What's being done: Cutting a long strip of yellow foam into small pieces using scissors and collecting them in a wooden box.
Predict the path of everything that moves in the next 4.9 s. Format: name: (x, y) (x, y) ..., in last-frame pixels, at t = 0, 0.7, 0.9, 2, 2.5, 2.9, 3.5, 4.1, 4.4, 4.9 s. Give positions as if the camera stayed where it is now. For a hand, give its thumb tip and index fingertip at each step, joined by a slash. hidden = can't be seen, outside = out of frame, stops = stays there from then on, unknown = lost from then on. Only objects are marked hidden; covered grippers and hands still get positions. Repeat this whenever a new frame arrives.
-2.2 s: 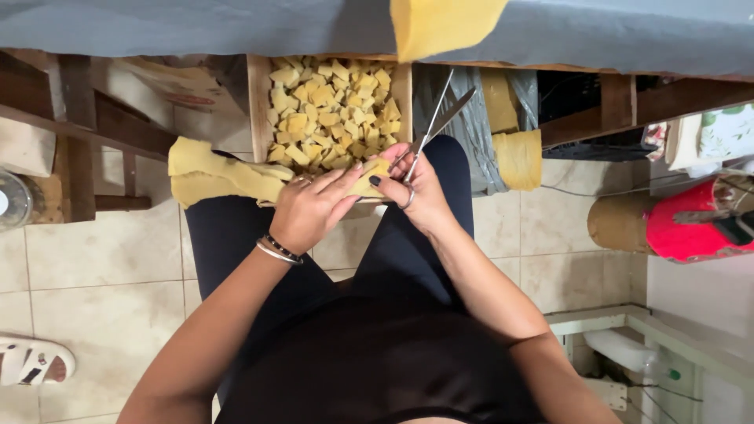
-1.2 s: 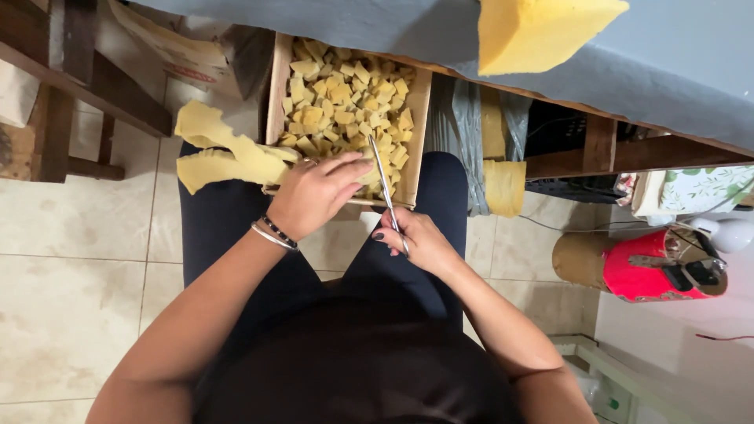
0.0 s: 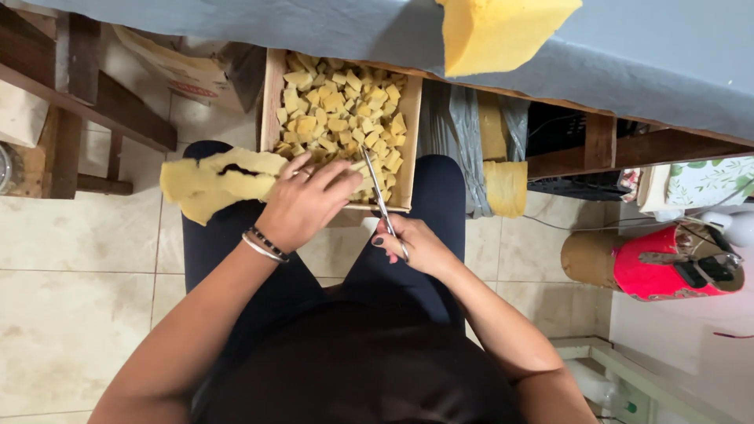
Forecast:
thin yellow foam strip: (250, 178) (254, 175) (255, 175) (265, 179) (261, 178) (271, 177) (269, 174) (274, 170) (269, 172) (268, 168)
left hand: (349, 191)/(362, 173) (357, 186)/(363, 179) (353, 188)/(358, 181) (356, 200)/(360, 173) (348, 190)/(353, 170) (361, 190)/(365, 176) (345, 190)/(353, 174) (354, 190)/(361, 179) (346, 195)/(352, 168) (338, 187)/(339, 178)
right hand: (373, 236)/(380, 240) (374, 256)/(373, 245) (369, 242)/(378, 243) (368, 245)/(376, 245) (370, 240)/(379, 244) (372, 252)/(372, 240) (369, 238)/(381, 243) (367, 248)/(372, 233) stops

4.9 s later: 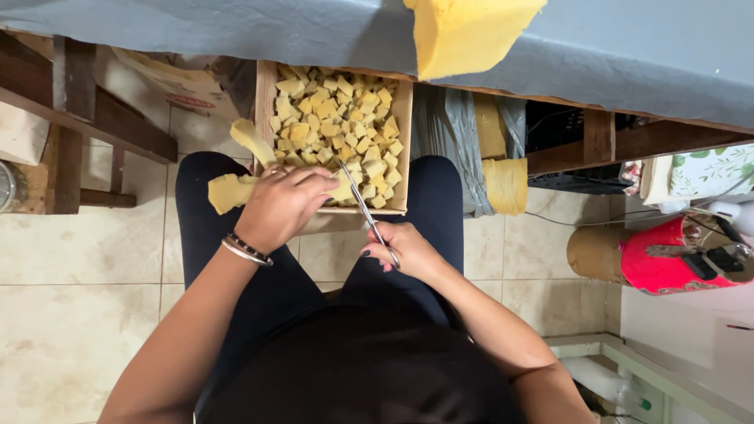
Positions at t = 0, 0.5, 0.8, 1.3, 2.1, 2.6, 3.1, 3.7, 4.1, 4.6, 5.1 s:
metal scissors: (364, 208) (366, 216) (364, 205) (382, 203) (366, 202) (362, 204) (386, 189) (413, 155) (418, 142) (361, 224) (358, 214)
thin yellow foam strip: (262, 177) (266, 180) (268, 181) (306, 179) (324, 200) (336, 199) (317, 196) (315, 207) (331, 200) (322, 180) (317, 175)
left hand: (332, 193)/(333, 184) (346, 190)/(352, 182) (342, 201)/(339, 181) (324, 190)/(331, 160) (343, 187)/(339, 167) (346, 215)/(338, 178) (339, 198)/(315, 160) (329, 201)/(318, 185) (338, 225)/(330, 197) (347, 186)/(335, 168) (340, 183)/(330, 170)
right hand: (360, 249)/(372, 251) (363, 262)/(363, 246) (361, 247)/(369, 246) (376, 244)/(377, 238) (363, 250)/(382, 234) (357, 245)/(375, 240) (370, 229)/(374, 214) (383, 167)/(385, 167) (388, 158)/(383, 157) (347, 275)/(358, 249) (348, 265)/(368, 257)

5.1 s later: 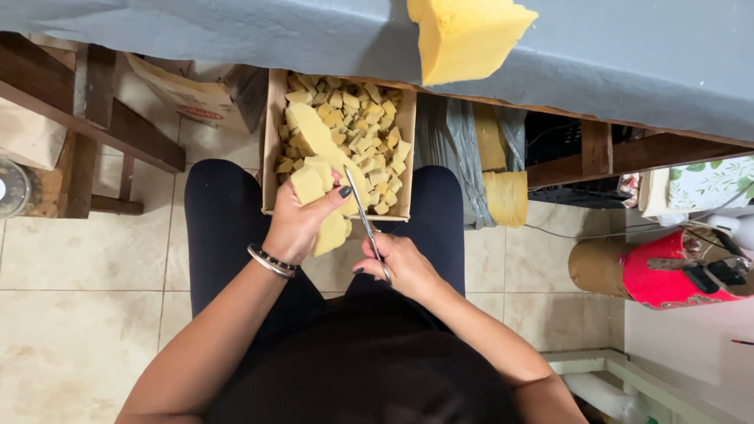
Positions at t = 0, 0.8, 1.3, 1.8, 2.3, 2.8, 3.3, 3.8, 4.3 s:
metal scissors: (363, 218) (371, 225) (367, 220) (372, 219) (372, 213) (361, 217) (400, 225) (418, 169) (410, 169)
thin yellow foam strip: (324, 179) (322, 180) (322, 181) (333, 201) (320, 195) (329, 193) (315, 171) (340, 212) (349, 211)
left hand: (346, 187)/(336, 175) (344, 188)/(333, 169) (345, 186)/(334, 177) (356, 211)/(347, 198) (336, 192)/(329, 179) (357, 196)/(353, 171) (345, 190)/(331, 156) (354, 183)/(370, 164) (385, 223)/(385, 178)
right hand: (353, 267)/(372, 261) (366, 279)/(376, 258) (362, 273)/(379, 266) (366, 273)/(374, 251) (362, 263)/(380, 252) (355, 275)/(372, 267) (390, 288)/(386, 258) (373, 212)/(380, 201) (365, 213)/(367, 185)

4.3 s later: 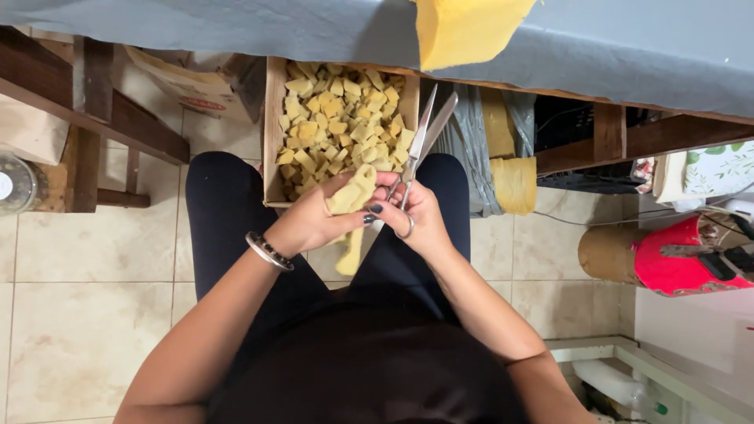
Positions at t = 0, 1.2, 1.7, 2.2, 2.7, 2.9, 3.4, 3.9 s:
metal scissors: (412, 158) (420, 209) (369, 200) (372, 192) (368, 208) (362, 205) stops
thin yellow foam strip: (350, 203) (329, 181) (325, 189) (324, 185) (320, 212) (314, 210) (321, 194) (336, 193)
left hand: (387, 215)/(387, 168) (336, 180)/(336, 163) (346, 180)/(343, 165) (339, 167)/(334, 154) (347, 177)/(344, 160) (338, 175)/(329, 160) (341, 187)/(333, 182) (341, 200)/(343, 198)
right hand: (367, 204)/(368, 176) (398, 253)/(400, 218) (359, 250)/(374, 231) (366, 231)/(377, 229) (365, 255)/(375, 234) (362, 254)/(375, 242) (359, 243)/(375, 241) (362, 247)/(371, 242)

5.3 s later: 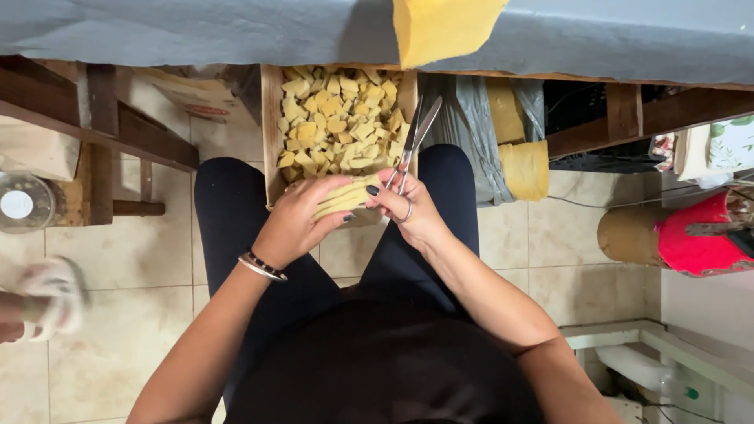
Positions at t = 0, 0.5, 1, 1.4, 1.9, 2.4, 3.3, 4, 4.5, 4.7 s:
metal scissors: (406, 153) (416, 153) (404, 222) (362, 203) (361, 190) (365, 202) (360, 199) (360, 194) (362, 195) (371, 197)
thin yellow foam strip: (345, 197) (345, 196) (317, 167) (322, 183) (316, 168) (330, 180) (314, 175) (328, 174) (326, 174) (321, 170)
left hand: (350, 215)/(350, 176) (344, 200)/(339, 185) (318, 173)/(312, 150) (332, 190)/(337, 173) (325, 173)/(327, 154) (342, 187)/(339, 164) (326, 179)/(320, 157) (342, 181)/(333, 160) (324, 180)/(302, 155) (313, 173)/(305, 150)
right hand: (369, 189)/(372, 179) (378, 182)/(383, 173) (389, 261)/(387, 231) (359, 247)/(371, 233) (363, 231)/(372, 229) (363, 248)/(363, 232) (358, 240)/(367, 238) (352, 242)/(368, 230) (362, 232)/(365, 232) (369, 243)/(368, 228)

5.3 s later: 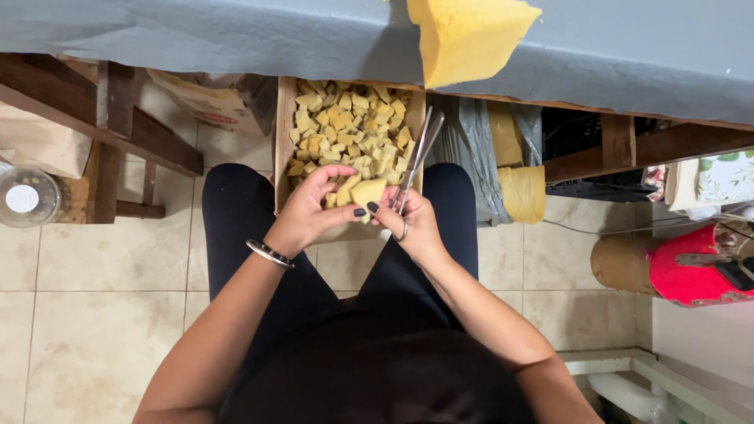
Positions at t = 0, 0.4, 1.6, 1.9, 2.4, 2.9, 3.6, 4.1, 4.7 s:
metal scissors: (411, 172) (416, 165) (363, 223) (371, 229) (405, 182) (415, 166) (387, 229) (366, 207) (364, 218)
thin yellow foam strip: (360, 193) (353, 199) (338, 199) (336, 206) (356, 200) (357, 204) (336, 180) (326, 186) (330, 199)
left hand: (360, 209)/(351, 171) (359, 203)/(358, 195) (360, 189)/(352, 189) (356, 191)/(352, 187) (366, 218)/(357, 203) (370, 223)/(363, 187) (340, 190)/(336, 174) (331, 189)/(330, 177) (344, 198)/(345, 188)
right hand: (372, 204)/(379, 199) (375, 198)/(383, 195) (359, 265)/(369, 261) (388, 271)/(382, 272) (376, 225)/(379, 189) (382, 194)/(383, 188) (374, 274)/(381, 249) (363, 246)/(376, 247) (363, 261)/(371, 246)

